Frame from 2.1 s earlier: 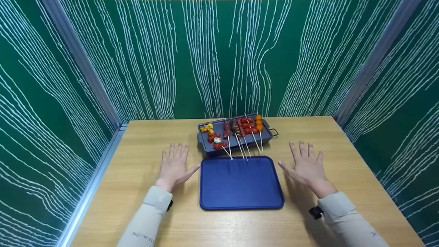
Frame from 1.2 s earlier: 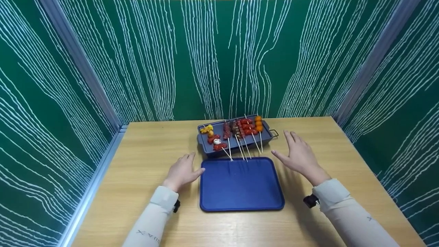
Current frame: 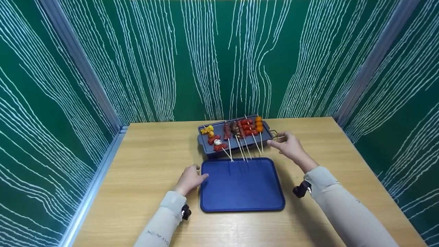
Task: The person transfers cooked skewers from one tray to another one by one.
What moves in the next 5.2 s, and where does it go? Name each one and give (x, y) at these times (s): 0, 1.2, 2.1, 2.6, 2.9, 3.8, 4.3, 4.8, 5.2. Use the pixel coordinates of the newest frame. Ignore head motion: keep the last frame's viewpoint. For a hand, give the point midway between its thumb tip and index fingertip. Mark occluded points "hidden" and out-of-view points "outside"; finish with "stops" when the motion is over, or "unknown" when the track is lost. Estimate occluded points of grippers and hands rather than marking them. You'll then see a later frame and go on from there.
skewer of three orange balls: (260, 129) (260, 129) (260, 129) (260, 129) (260, 128) (264, 121) (266, 121) (267, 125) (269, 130)
right hand: (280, 137) (269, 142) (271, 146) (271, 144) (270, 142) (272, 138) (274, 140) (276, 146) (279, 152)

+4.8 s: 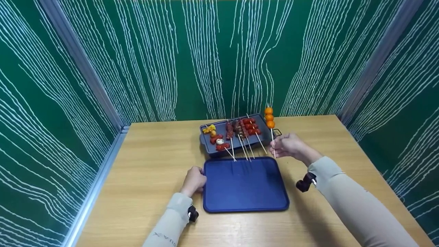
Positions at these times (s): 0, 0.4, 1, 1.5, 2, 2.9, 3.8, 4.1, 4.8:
skewer of three orange balls: (270, 124) (273, 128) (274, 139) (276, 150) (279, 159) (276, 171) (273, 175) stops
right hand: (279, 145) (283, 151) (285, 163) (289, 174) (293, 183) (291, 194) stops

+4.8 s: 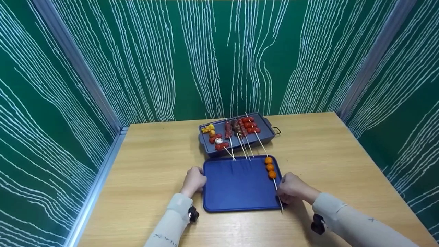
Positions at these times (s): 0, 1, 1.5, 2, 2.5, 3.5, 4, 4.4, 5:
right hand: (289, 193) (284, 161) (280, 150) (278, 144) (274, 145) (265, 143) (267, 144) (266, 143) (267, 140)

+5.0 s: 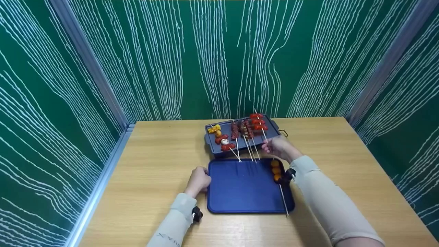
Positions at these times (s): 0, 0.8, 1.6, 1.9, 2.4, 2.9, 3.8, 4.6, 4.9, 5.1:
skewer of three red sausages: (261, 127) (265, 123) (269, 124) (271, 127) (272, 130) (274, 134) (275, 148) (275, 163) (274, 170) (274, 173)
right hand: (274, 143) (276, 141) (281, 143) (283, 146) (285, 150) (288, 154) (289, 169) (290, 187) (290, 193) (289, 195)

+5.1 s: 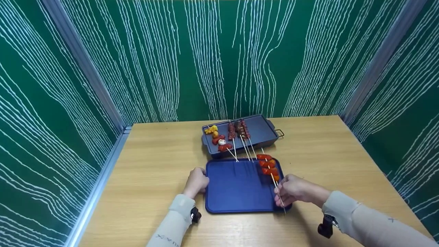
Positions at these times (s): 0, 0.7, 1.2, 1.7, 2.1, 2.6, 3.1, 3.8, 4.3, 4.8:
skewer of three red sausages: (270, 172) (265, 176) (263, 177) stops
right hand: (286, 193) (280, 196) (278, 196) (276, 197) (276, 197) (277, 197) (278, 185) (276, 163) (273, 154) (270, 149)

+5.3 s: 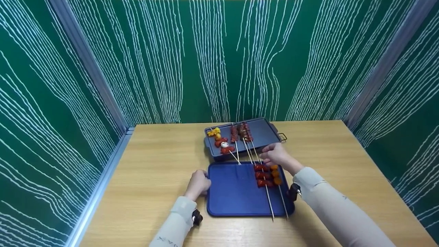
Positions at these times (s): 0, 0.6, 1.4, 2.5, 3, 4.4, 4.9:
thin skewer of red meat: (250, 137) (250, 137) (250, 137) (253, 134) (256, 129) (268, 133) (270, 144)
right hand: (269, 153) (267, 153) (262, 151) (264, 147) (267, 146) (279, 154) (282, 167)

